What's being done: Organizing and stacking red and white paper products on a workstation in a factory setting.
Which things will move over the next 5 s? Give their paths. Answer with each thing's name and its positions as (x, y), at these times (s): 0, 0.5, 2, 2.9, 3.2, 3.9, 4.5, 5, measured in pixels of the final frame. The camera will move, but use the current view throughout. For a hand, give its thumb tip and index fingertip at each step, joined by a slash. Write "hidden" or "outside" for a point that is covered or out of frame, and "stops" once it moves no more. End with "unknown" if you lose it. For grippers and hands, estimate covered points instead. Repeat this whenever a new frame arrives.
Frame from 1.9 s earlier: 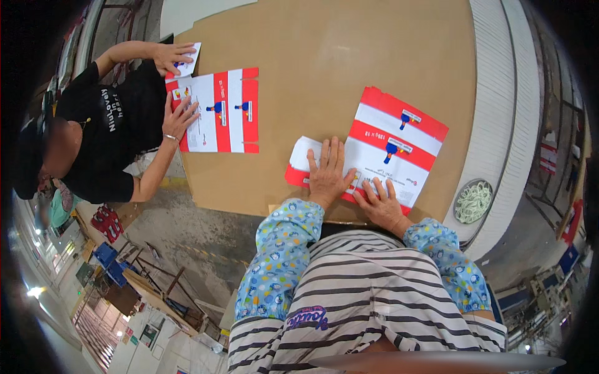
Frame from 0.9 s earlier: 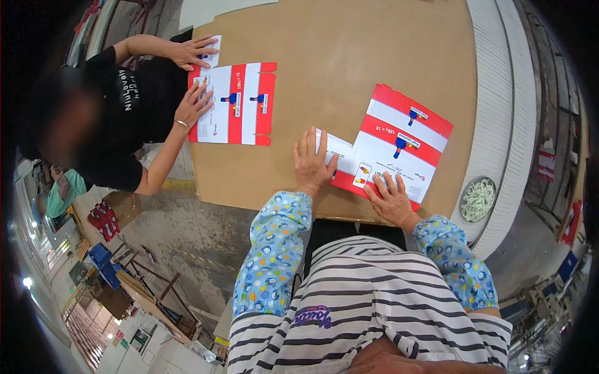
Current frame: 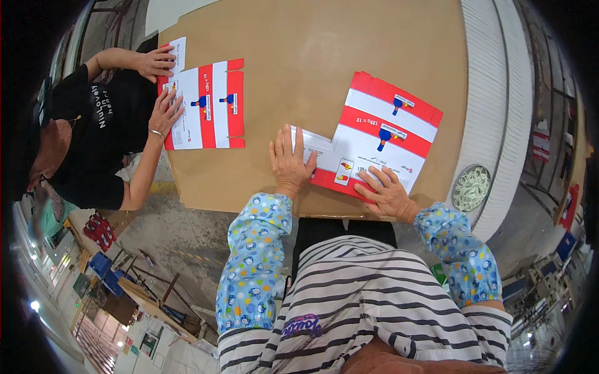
stack of red and white folded cartons: (373, 146) (373, 146) (365, 146) (360, 139) (352, 153) (377, 165) (375, 149) (379, 148)
left hand: (314, 153)/(299, 130) (311, 159)/(294, 137) (285, 161)/(257, 162) (313, 146)/(301, 143) (326, 168)/(304, 144) (354, 199)/(334, 171) (351, 164)/(336, 136) unknown
right hand: (366, 205)/(357, 189) (367, 207)/(357, 192) (352, 195)/(343, 176) (349, 187)/(344, 160) (362, 158)/(390, 111) (361, 196)/(367, 155) (480, 156)/(488, 150) (471, 159)/(472, 161)

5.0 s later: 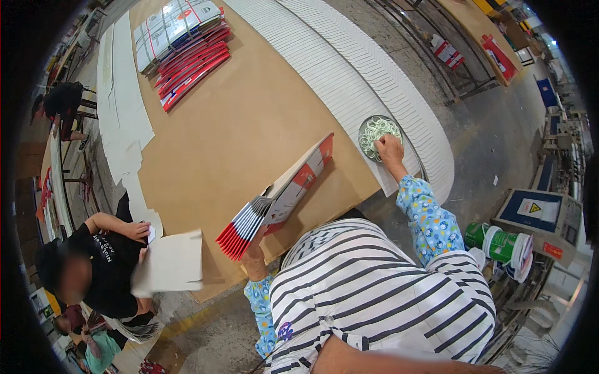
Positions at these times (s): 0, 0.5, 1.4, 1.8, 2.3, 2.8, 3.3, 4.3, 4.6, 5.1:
stack of red and white folded cartons: (279, 200) (281, 197) (265, 190) (279, 192) (278, 210) (283, 219) (277, 229) (277, 233) (282, 229) (296, 225)
pale rubber band: hidden hidden hidden (379, 121) (232, 211) hidden hidden hidden hidden hidden
right hand: (377, 142)/(381, 143) (386, 138)/(387, 141) (398, 125)/(400, 127) (382, 107)/(381, 107) (233, 214)/(237, 210) (248, 222)/(248, 218) (220, 261)/(222, 256) (287, 220)/(276, 209) (283, 220)/(278, 217) (312, 199)/(299, 180)

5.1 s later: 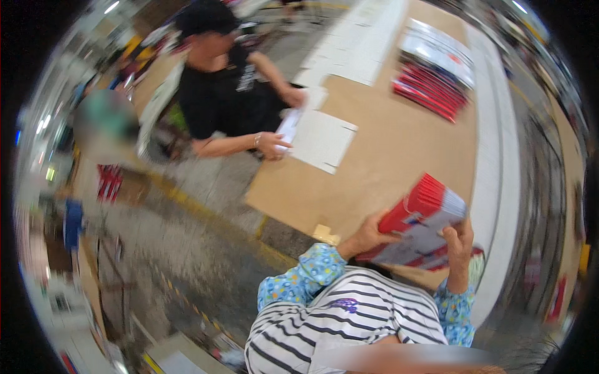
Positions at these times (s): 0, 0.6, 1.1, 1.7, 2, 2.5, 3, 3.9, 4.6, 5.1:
stack of red and white folded cartons: (418, 232) (457, 268) (477, 324) (489, 367) (488, 364) (499, 366) (524, 351) (555, 311) (559, 263) (582, 258)
pale rubber band: hidden (456, 219) (466, 297) (475, 345) (472, 344) (483, 347) (506, 335) (531, 309) (550, 286) hidden
left hand: (400, 241)/(401, 214) (433, 251)/(439, 238) (448, 304)/(455, 294) (460, 333)/(469, 328) (458, 331)/(468, 328) (472, 336)/(480, 330) (493, 323)/(501, 315) (513, 301)/(520, 293) (537, 266)/(545, 258) (553, 224)/(548, 202)
right hand: (449, 226)/(451, 209) (462, 300)/(465, 299) (450, 365)/(454, 367) (468, 367)/(475, 372) (468, 365)/(473, 369) (480, 367)/(485, 371) (506, 357)/(513, 357) (536, 324)/(548, 320) (543, 269)/(549, 260) unknown

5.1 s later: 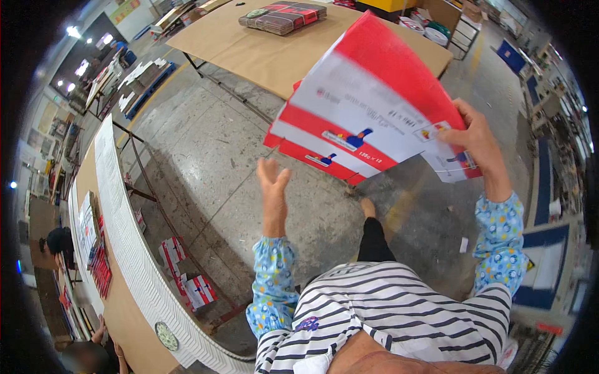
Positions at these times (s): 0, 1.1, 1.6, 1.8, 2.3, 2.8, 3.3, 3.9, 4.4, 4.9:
stack of red and white folded cartons: (370, 112) (311, 165) (312, 164) (308, 169) (307, 165) (318, 184) (321, 166) (335, 217) stops
left hand: (284, 170)/(262, 157) (268, 184)/(255, 181) (276, 190)/(261, 189) (278, 193)/(264, 192) (298, 196)/(286, 199) (314, 197)/(298, 195) (310, 188)/(300, 190) (320, 330)/(319, 327) (309, 366)/(306, 363) outside/(342, 373)
right hand: (441, 136)/(440, 112) (349, 148)/(347, 150) (355, 149)/(352, 145) (355, 151)/(351, 145) (355, 145)/(350, 141) (365, 147)/(360, 146) (368, 127)/(366, 117) (320, 251)/(316, 247) (335, 265)/(334, 261) (298, 339)/(298, 337)

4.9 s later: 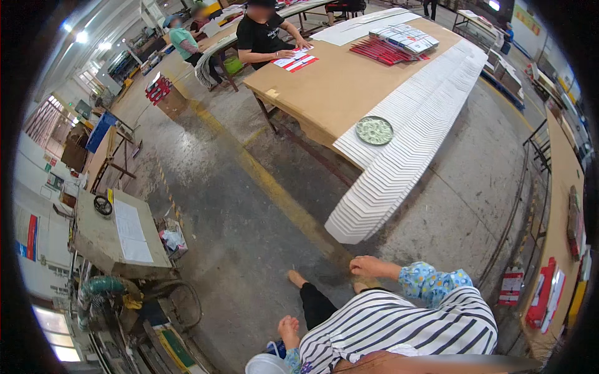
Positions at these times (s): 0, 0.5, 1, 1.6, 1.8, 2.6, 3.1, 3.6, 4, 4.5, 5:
loose stack of red and white folded cartons: (380, 51) (380, 51) (380, 51) (380, 51) (380, 51) (380, 51) (380, 51) (380, 51) (391, 61) (381, 60) (386, 64)
left hand: (288, 317)/(288, 315) (251, 266)/(252, 265) (278, 230)/(278, 226) (292, 185)/(292, 184) (318, 174)/(319, 171) (331, 163)/(331, 163) (363, 123)/(364, 135) (382, 94)/(383, 109) (391, 86)/(390, 92) (399, 91)/(395, 98) (383, 99)/(381, 96)
right hand: (353, 273)/(353, 270) (315, 267)/(315, 265) (305, 249)/(307, 248) (324, 209)/(326, 208) (331, 205)/(333, 205) (368, 175)/(372, 178) (408, 144)/(415, 149) (451, 127)/(459, 140) (448, 115)/(454, 120) (420, 113)/(429, 117) (435, 118)/(450, 124)

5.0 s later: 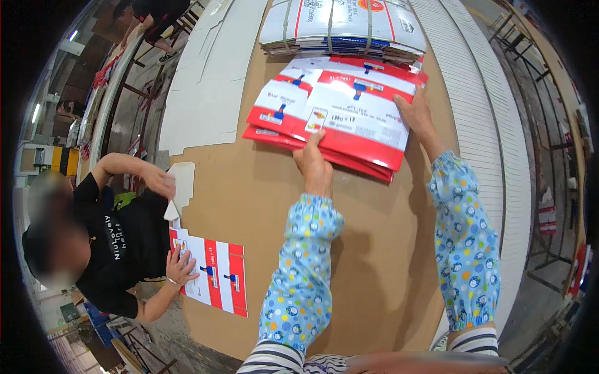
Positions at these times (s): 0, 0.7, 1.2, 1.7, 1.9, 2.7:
loose stack of red and white folded cartons: (337, 120) (331, 154) (342, 232) (357, 270) (350, 291) (355, 287)
small bunch of red and white cartons: hidden (344, 93) (335, 98) (342, 75) (325, 76) (325, 76)
red and white folded carton: hidden hidden (344, 140) (344, 140) (344, 140) (333, 128)
left hand: (322, 131)/(311, 122) (304, 197)/(287, 186) (308, 257)/(294, 240) (323, 300)/(312, 281) (317, 322)/(305, 304) (320, 321)/(310, 301)
right hand: (395, 95)/(413, 87) (387, 99)/(390, 104) (374, 87)/(389, 76) (355, 103)/(349, 83) (350, 190)/(340, 155) (355, 147)/(350, 140)

